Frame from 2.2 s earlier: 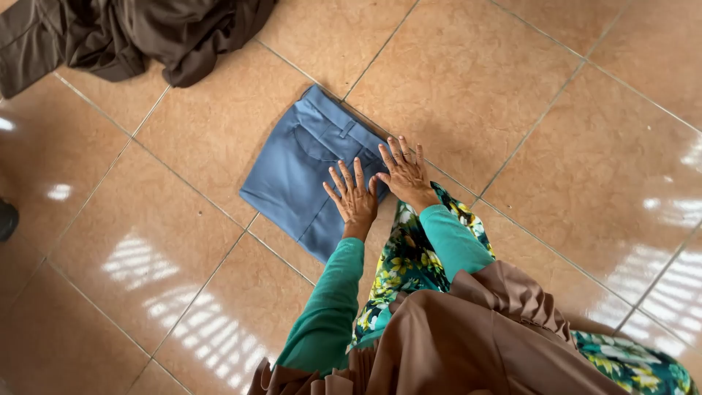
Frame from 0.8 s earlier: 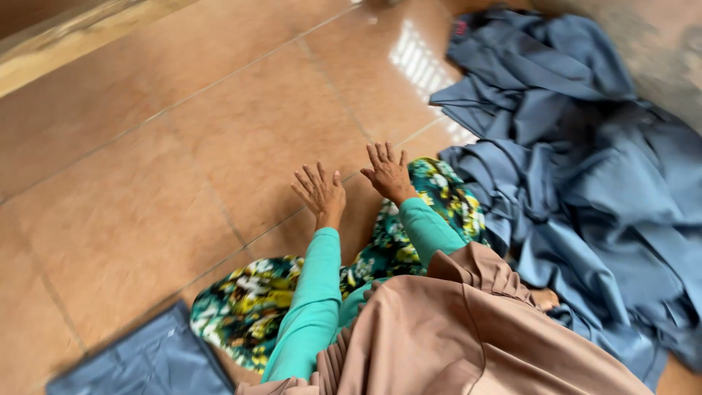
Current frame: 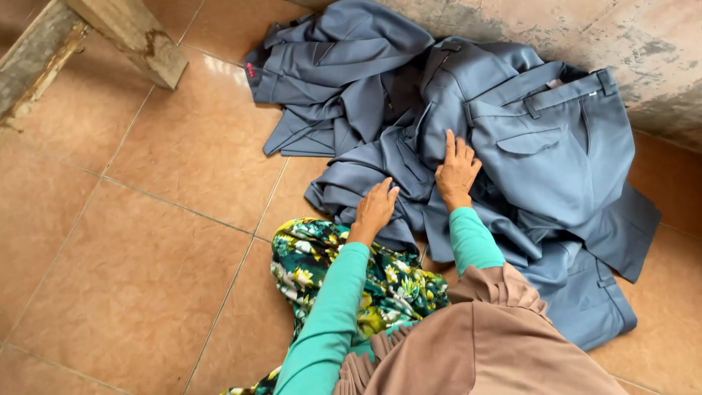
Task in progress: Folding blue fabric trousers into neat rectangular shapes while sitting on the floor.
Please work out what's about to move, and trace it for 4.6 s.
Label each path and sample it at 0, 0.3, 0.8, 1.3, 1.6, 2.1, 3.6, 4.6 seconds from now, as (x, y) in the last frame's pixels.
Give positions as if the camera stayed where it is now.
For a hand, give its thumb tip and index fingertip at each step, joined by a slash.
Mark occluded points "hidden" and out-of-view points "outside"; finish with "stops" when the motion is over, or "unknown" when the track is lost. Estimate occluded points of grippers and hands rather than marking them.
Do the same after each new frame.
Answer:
blue fabric trousers: (455, 101) (426, 119) (384, 166) (378, 172) (374, 180) (325, 180) (320, 189) (235, 236)
left hand: (397, 189)/(390, 180) (380, 174)/(373, 171) (334, 210)/(319, 196) (303, 179)/(275, 188) (271, 209)/(281, 217) (238, 216)/(266, 207) (235, 204)/(235, 202) (149, 305)/(158, 303)
right hand: (444, 162)/(449, 131) (409, 173)/(395, 165) (359, 166)/(366, 127) (318, 221)/(305, 211) (312, 200)/(305, 179) (280, 136)/(283, 124) (345, 232)/(340, 217) (294, 236)/(303, 218)

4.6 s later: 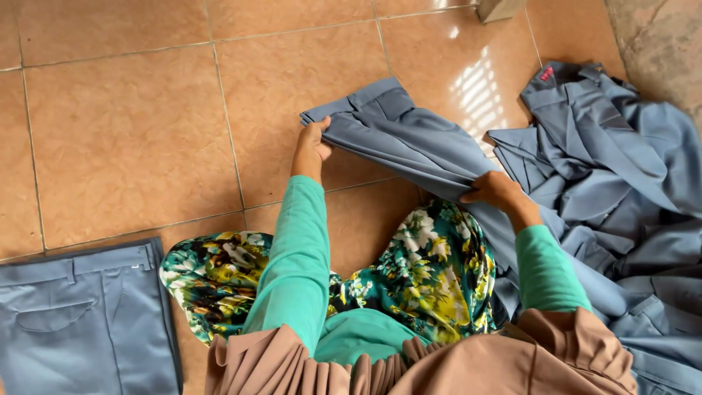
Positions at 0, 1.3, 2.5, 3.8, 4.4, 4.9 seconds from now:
blue fabric trousers: (428, 148) (281, 157) (259, 171) (251, 160) (248, 166) (250, 167)
left hand: (328, 114)/(322, 119) (251, 177)/(259, 194) (183, 209)/(179, 223) (180, 179)/(185, 203) (275, 211)/(276, 222) (258, 197)/(264, 207)
right hand: (460, 199)/(475, 195) (293, 213)/(296, 209) (339, 218)/(336, 220) (367, 190)/(365, 191) (391, 169)/(410, 161) (391, 160)/(401, 151)

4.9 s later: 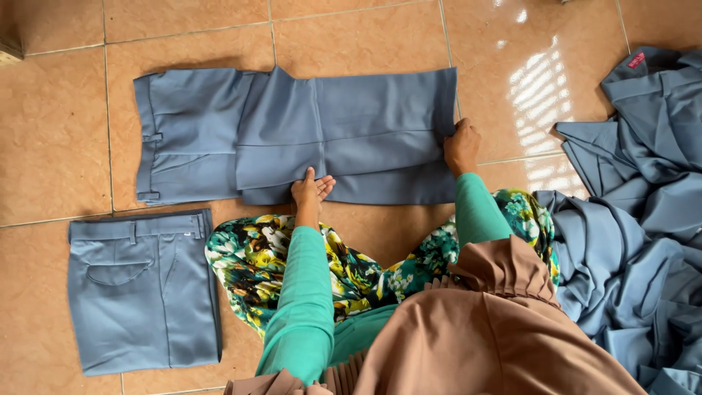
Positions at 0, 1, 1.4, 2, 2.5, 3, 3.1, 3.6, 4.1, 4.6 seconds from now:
blue fabric trousers: (302, 137) (303, 139) (305, 139) (315, 144) (358, 128) (363, 132) (360, 133) (326, 142) (295, 145) (296, 139)
left hand: (308, 167)/(312, 178) (312, 183)/(309, 191) (311, 185)/(311, 192) (345, 167)/(339, 149) (403, 187)/(408, 183) (400, 185)/(400, 183) (400, 194)/(402, 189) (442, 211)/(452, 197) (403, 201)/(409, 197) (314, 159)/(307, 161)
right hand: (446, 137)/(458, 128) (468, 161)/(471, 149) (461, 156)/(479, 156) (481, 140)/(484, 131) (593, 116)/(597, 93) (595, 120)/(598, 99) (595, 118)/(596, 100) (497, 59)/(498, 42) (331, 161)/(332, 145) (437, 159)/(446, 145)

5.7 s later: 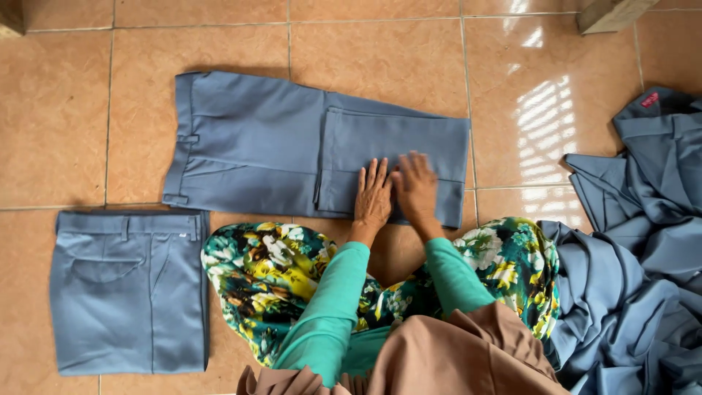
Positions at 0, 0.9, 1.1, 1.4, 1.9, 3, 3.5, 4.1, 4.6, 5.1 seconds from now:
blue fabric trousers: (318, 148) (309, 151) (315, 153) (320, 148) (343, 154) (386, 159) (388, 157) (385, 159) stops
left hand: (390, 189)/(394, 169) (354, 174)/(349, 151) (358, 174)/(353, 152) (360, 167)/(355, 147) (400, 225)/(371, 186) (335, 196)/(326, 189) (333, 186)/(311, 169) (352, 178)/(340, 159) (349, 181)/(339, 159) (347, 181)/(337, 160)
right hand: (394, 174)/(401, 156) (425, 141)/(438, 120) (452, 149)/(473, 125) (450, 190)/(462, 185) (485, 161)/(484, 166) (438, 193)/(427, 170) (404, 200)/(401, 178) (431, 160)/(446, 144) (382, 119)/(394, 106) (431, 160)/(425, 145)

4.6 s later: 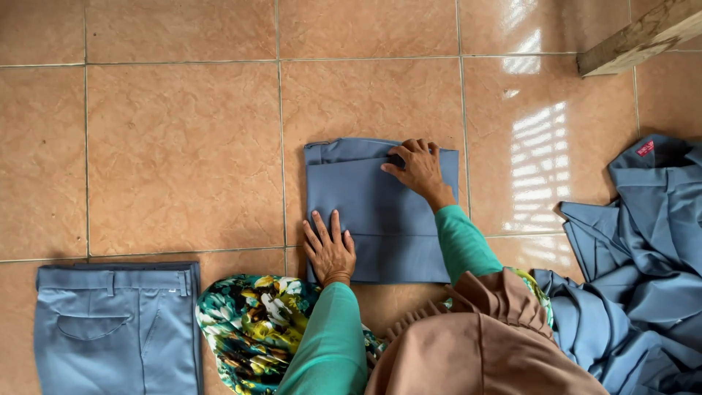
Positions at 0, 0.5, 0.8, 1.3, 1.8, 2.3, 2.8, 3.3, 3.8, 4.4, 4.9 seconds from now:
blue fabric trousers: (382, 211) (379, 212) (380, 212) (380, 211) (376, 214) (392, 221) (383, 249) (358, 254) (375, 220) (378, 251) (363, 257)
left hand: (346, 232)/(335, 210) (343, 232)/(333, 211) (344, 232)/(335, 210) (344, 233)/(335, 212) (340, 233)/(330, 213) (351, 240)/(322, 232) (355, 283)/(336, 277) (380, 274)/(347, 232) (385, 286)/(376, 292) (381, 313)/(359, 306) (318, 312)/(321, 291)
right hand: (381, 168)/(393, 154) (431, 214)/(425, 197) (450, 183)/(453, 175) (378, 220)/(378, 194) (433, 208)/(448, 188) (402, 312)/(416, 263) (418, 306)/(418, 265) (398, 298)/(400, 277) (412, 282)/(415, 272) (439, 229)/(442, 226) (431, 197)/(437, 204)

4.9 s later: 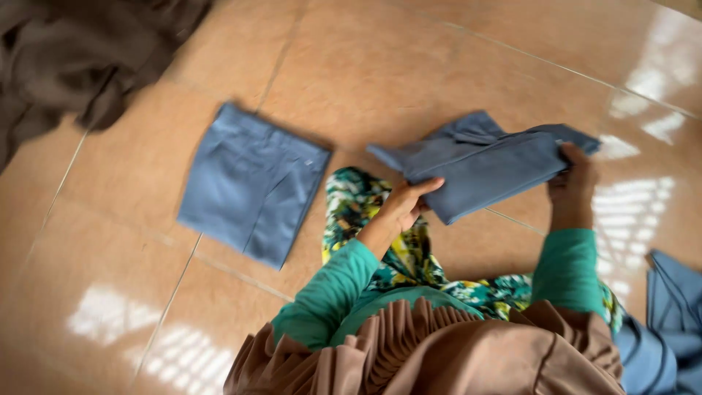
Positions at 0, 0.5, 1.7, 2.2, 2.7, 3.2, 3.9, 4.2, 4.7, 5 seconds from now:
blue fabric trousers: (488, 167) (249, 150) (254, 196) (246, 190) (246, 190) (246, 190) (246, 190) hidden hidden hidden
left hand: (438, 184)/(438, 178) (230, 217)/(209, 199) (250, 256)/(223, 265) (269, 200)/(243, 189) (312, 164)/(289, 146) (367, 154)/(351, 133) (556, 220)/(562, 193) (608, 310)/(633, 294) outside outside
right hand: (571, 147)/(573, 155) (320, 93)/(335, 81) (327, 168)/(332, 156) (291, 188)/(281, 162) (327, 160)/(327, 133) (382, 158)/(393, 132) (562, 227)/(595, 221) (597, 301)/(638, 306) outside outside

